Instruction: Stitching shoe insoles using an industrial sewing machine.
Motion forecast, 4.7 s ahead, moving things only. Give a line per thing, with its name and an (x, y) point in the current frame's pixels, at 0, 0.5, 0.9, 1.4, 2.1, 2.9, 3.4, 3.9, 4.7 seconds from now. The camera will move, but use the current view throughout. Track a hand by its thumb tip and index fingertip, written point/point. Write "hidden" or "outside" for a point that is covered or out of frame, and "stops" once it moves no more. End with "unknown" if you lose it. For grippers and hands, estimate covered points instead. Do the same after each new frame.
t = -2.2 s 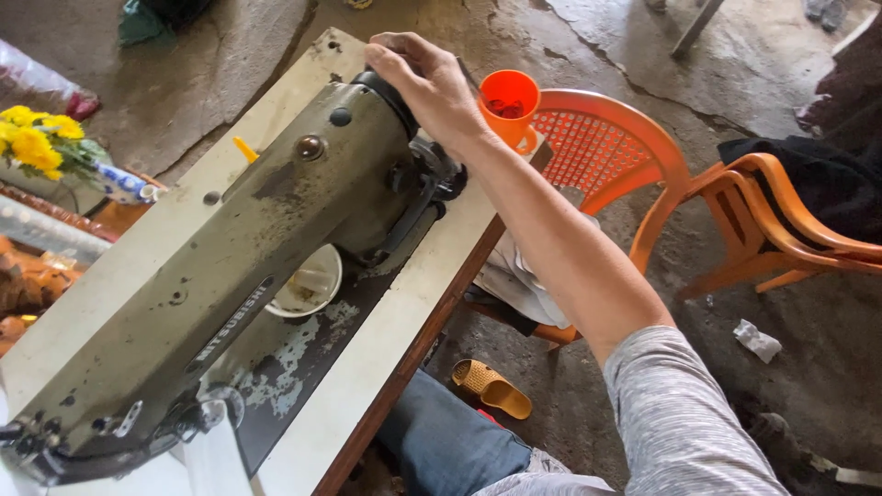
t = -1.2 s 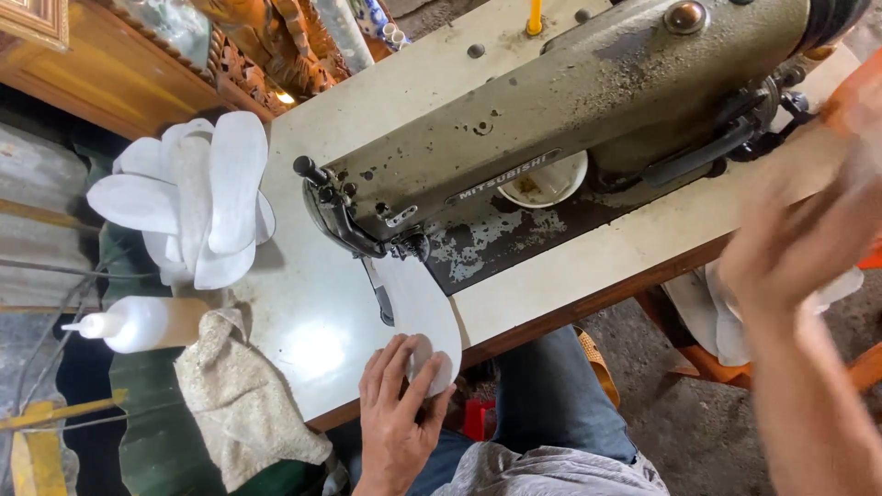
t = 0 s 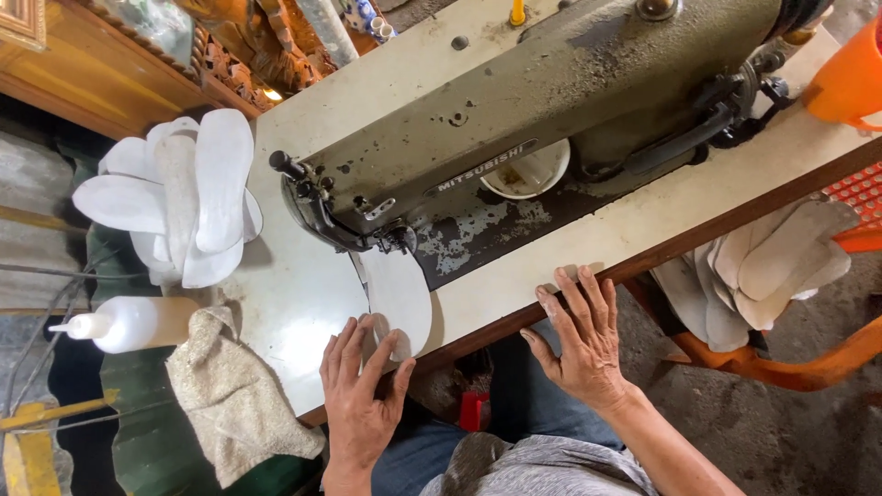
white shoe insole: (397, 287) (391, 275) (388, 267) (388, 266) (379, 251) (353, 225) (342, 219) (339, 202) (319, 178)
white shoe insole: (791, 248) (791, 248) (791, 248) (790, 254) (813, 319) outside (316, 483) (318, 396) (335, 347)
left hand: (411, 362)/(397, 336) (413, 344)/(396, 319) (409, 335)/(394, 311) (396, 330)/(386, 307) (387, 314)/(372, 295) (409, 337)/(363, 283) (400, 315)/(360, 275) (384, 276)/(360, 257) (359, 250)/(346, 235)
right hand: (525, 331)/(539, 291) (644, 309)/(667, 282) (745, 267)/(788, 280) (765, 283)/(761, 278) (829, 297)/(852, 274) (394, 495)/(392, 494) (493, 383)/(406, 391) (438, 333)/(411, 321) (430, 316)/(402, 309)

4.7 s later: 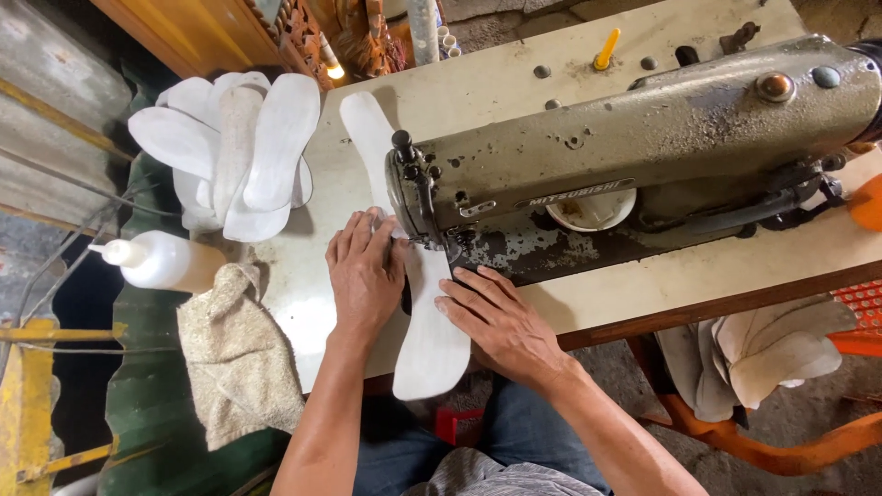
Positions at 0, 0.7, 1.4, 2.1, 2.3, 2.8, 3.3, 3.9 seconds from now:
white shoe insole: (375, 163) (306, 166) (217, 139) stops
white shoe insole: (433, 321) (429, 317) (424, 304) (422, 296) (424, 291) (422, 272) (421, 263) (422, 257)
left hand: (403, 240)/(393, 223) (274, 198)/(286, 193) (428, 351)/(419, 310) (445, 372)/(423, 309) (440, 362)/(422, 306) (436, 348)/(421, 295) (439, 336)/(423, 280) (430, 306)/(422, 265)

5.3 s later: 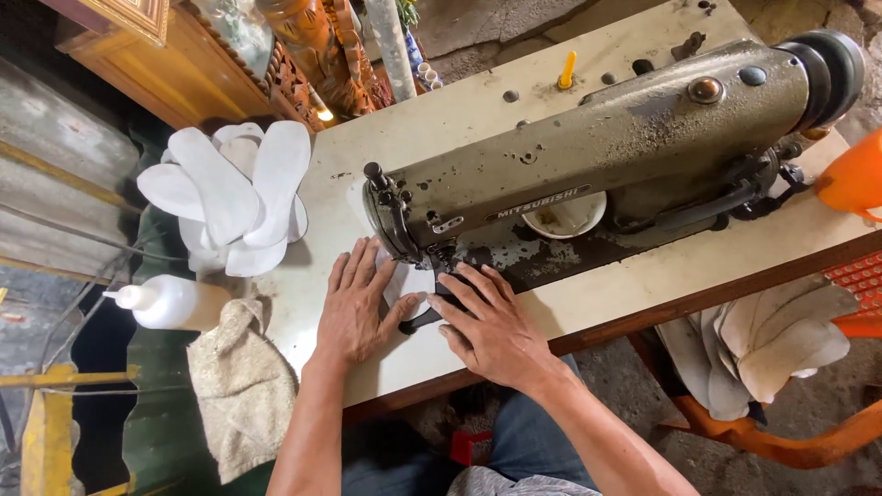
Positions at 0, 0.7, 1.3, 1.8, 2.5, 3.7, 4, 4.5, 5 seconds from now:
white shoe insole: (393, 262) (377, 247) (361, 246) (362, 263) (370, 283) (430, 319) (429, 315) (428, 306) (427, 298)
left hand: (420, 298)/(399, 255) (420, 301)/(396, 257) (412, 299)/(392, 269) (398, 296)/(376, 270) (404, 316)/(394, 288) (468, 403)/(450, 370) (476, 411)/(457, 374) (473, 394)/(450, 358) (465, 373)/(449, 345)
right hand: (439, 328)/(433, 304) (439, 330)/(433, 301) (437, 338)/(435, 295) (448, 341)/(443, 292) (439, 342)/(437, 290) (450, 319)/(442, 289) (456, 311)/(446, 289) stops

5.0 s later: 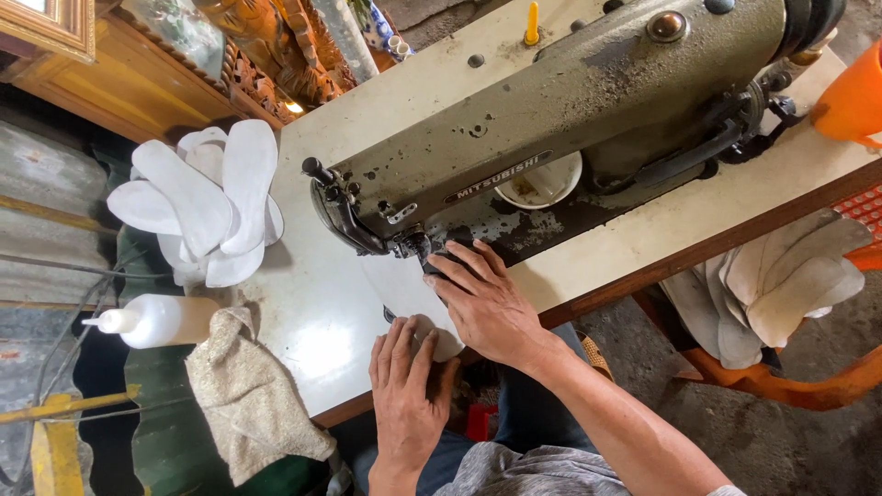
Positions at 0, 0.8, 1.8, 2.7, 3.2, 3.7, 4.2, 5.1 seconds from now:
white shoe insole: (407, 289) (405, 283) (400, 270) (387, 260) (358, 239) (336, 224) (347, 299) (419, 317)
left hand: (455, 360)/(435, 334) (433, 344)/(414, 314) (417, 317)/(397, 283) (384, 271)/(384, 258) (383, 262)/(376, 255) (382, 268)/(373, 248) (391, 314)/(375, 289) (454, 394)/(429, 353)
right hand: (443, 297)/(427, 279) (444, 301)/(426, 281) (446, 300)/(428, 278) (413, 318)/(414, 287) (411, 319)/(411, 283) (412, 321)/(409, 279) (411, 318)/(412, 279) (473, 348)/(465, 317)

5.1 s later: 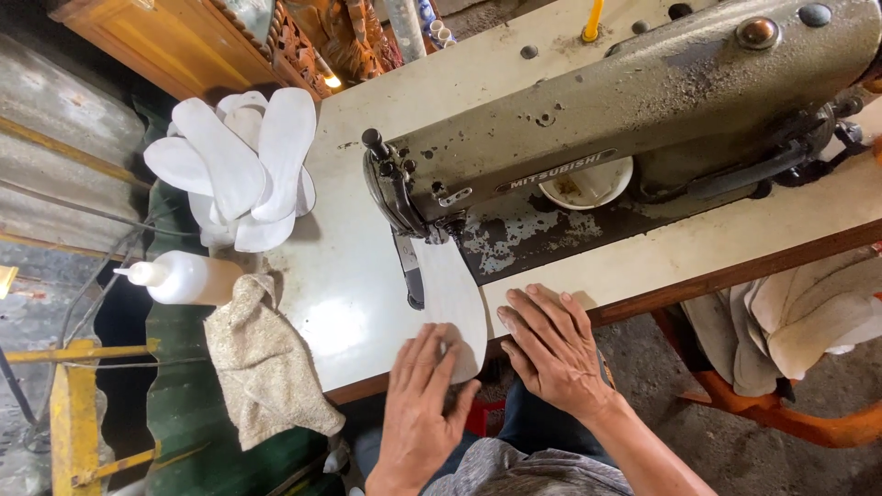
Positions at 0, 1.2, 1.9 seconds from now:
white shoe insole: (452, 303) (449, 271) (430, 268)
left hand: (480, 384)/(458, 341) (450, 347)/(439, 318) (428, 327)/(419, 302)
right hand: (504, 341)/(500, 308) (747, 336)/(797, 338) (779, 361)/(795, 362)

